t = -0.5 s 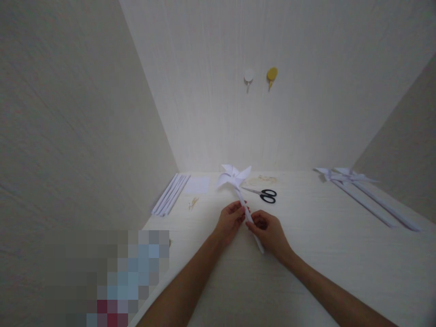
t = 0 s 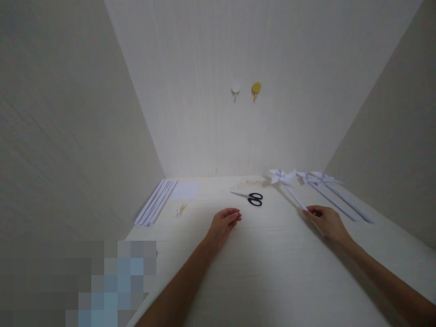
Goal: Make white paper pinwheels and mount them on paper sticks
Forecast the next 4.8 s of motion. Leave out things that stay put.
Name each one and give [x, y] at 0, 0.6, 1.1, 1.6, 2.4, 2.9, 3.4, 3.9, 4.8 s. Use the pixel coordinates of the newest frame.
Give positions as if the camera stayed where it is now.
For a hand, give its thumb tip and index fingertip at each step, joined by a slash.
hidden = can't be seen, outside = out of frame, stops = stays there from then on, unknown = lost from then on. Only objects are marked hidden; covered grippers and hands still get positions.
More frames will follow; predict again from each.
white paper pinwheel on a stick: [292, 194] [302, 193] [304, 192] [308, 195] stops
square white paper sheet: [185, 191] [185, 191] [185, 191] [185, 191] [185, 191] [192, 189] [193, 189] [194, 188] [193, 191]
left hand: [240, 215]/[239, 212] [239, 215]/[239, 213] [240, 215]/[239, 214] [241, 216]/[240, 215] [245, 222]/[248, 222] [194, 195]/[193, 191] [198, 197]/[191, 196] [198, 195]/[192, 194] [192, 195]/[190, 191]
right hand: [303, 211]/[305, 215] [312, 204]/[314, 204] [313, 202]/[315, 202] [287, 195]/[290, 207] [247, 213]/[253, 224] stops

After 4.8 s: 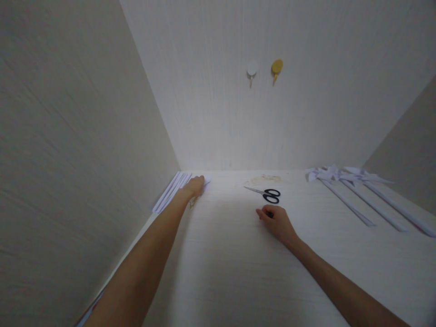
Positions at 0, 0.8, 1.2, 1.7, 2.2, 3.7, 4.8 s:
square white paper sheet: [205, 183] [205, 183] [204, 182] [204, 183] [205, 183] [253, 203] [254, 204]
left hand: [204, 187]/[202, 183] [204, 190]/[201, 185] [203, 192]/[200, 186] [203, 189]/[199, 187] [203, 189]/[202, 186] [243, 203]/[241, 204] [239, 203]/[240, 213]
right hand: [258, 209]/[264, 221] [258, 209]/[263, 221] [258, 210]/[264, 221] [257, 210]/[264, 221] [257, 210]/[264, 221] [266, 200]/[262, 201] [268, 202]/[275, 213]

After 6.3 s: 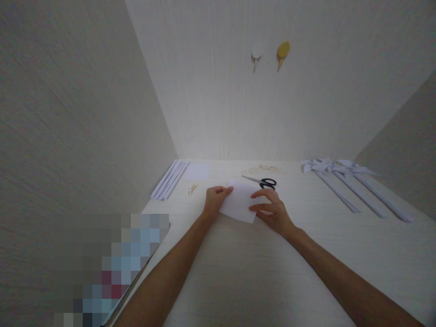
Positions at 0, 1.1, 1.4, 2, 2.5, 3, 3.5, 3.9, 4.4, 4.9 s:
square white paper sheet: [240, 201] [249, 208] [248, 208] [247, 210] [248, 210] [248, 210] [254, 196] [256, 197] [251, 197] [251, 199]
left hand: [234, 189]/[230, 196] [250, 203]/[254, 204] [249, 201]/[252, 200] [247, 199]/[251, 205] [249, 202]/[250, 202] [249, 200]/[251, 204] [246, 191]/[249, 194] [248, 192]/[251, 195] [244, 190]/[246, 193] [244, 192]/[247, 195]
right hand: [254, 209]/[250, 211] [254, 200]/[256, 204] [252, 201]/[255, 206] [253, 200]/[256, 207] [254, 200]/[257, 207] [254, 200]/[257, 208] [250, 198]/[249, 193] [251, 198]/[250, 196] [253, 196]/[251, 198] [256, 195]/[257, 191]

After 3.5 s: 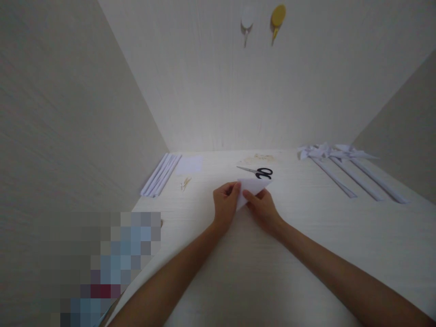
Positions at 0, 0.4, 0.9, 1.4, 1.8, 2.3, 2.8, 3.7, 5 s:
square white paper sheet: [248, 188] [250, 189] [245, 189] [245, 191] [245, 191] [243, 191] [248, 187] [242, 205] [236, 207]
left hand: [239, 183]/[243, 185] [242, 184]/[245, 187] [238, 182]/[240, 185] [238, 184]/[241, 187] [236, 184]/[238, 187] [234, 183]/[236, 187] [239, 184]/[241, 187] [239, 185]/[238, 192] [236, 186]/[233, 193]
right hand: [244, 190]/[243, 185] [245, 190]/[245, 188] [247, 188]/[245, 190] [250, 187]/[251, 183] [256, 182]/[257, 181] [255, 180]/[252, 185] [254, 183]/[250, 193] [241, 196]/[251, 206] [245, 205]/[237, 203]

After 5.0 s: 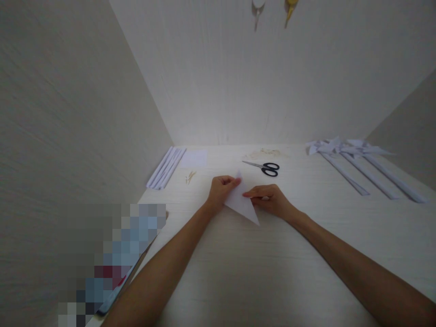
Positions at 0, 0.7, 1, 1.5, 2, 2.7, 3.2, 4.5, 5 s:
square white paper sheet: [241, 201] [245, 194] [245, 192] [247, 194] [246, 196] [245, 188] [244, 188] [242, 188] [240, 188]
left hand: [242, 180]/[238, 187] [244, 182]/[244, 178] [245, 181]/[245, 181] [243, 181]/[245, 180] [246, 181]/[246, 182] [239, 175]/[241, 176] [237, 175]/[238, 177] [235, 175]/[237, 177] [233, 174]/[234, 178]
right hand: [250, 199]/[242, 197] [249, 190]/[251, 195] [249, 188]/[253, 195] [250, 187]/[254, 195] [250, 187]/[254, 195] [250, 183]/[252, 184] [251, 182]/[249, 174] [244, 183]/[252, 198] [241, 185]/[242, 204]

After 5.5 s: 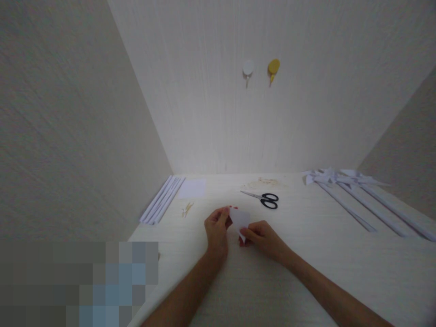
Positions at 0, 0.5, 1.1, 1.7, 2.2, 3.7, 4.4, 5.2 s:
square white paper sheet: [240, 221] [240, 219] [239, 216] [250, 228] [249, 227] [243, 227] [245, 225] [248, 212]
left hand: [230, 208]/[232, 209] [230, 207]/[231, 209] [228, 206]/[229, 208] [247, 215]/[245, 216] [238, 207]/[244, 216] [240, 217]/[239, 229] [243, 217]/[243, 226] [246, 216]/[245, 216]
right hand: [240, 229]/[242, 246] [242, 236]/[246, 245] [242, 231]/[250, 244] [252, 216]/[259, 231] [250, 216]/[256, 231] [255, 220]/[267, 232] [254, 223]/[264, 236] [254, 216]/[259, 224]

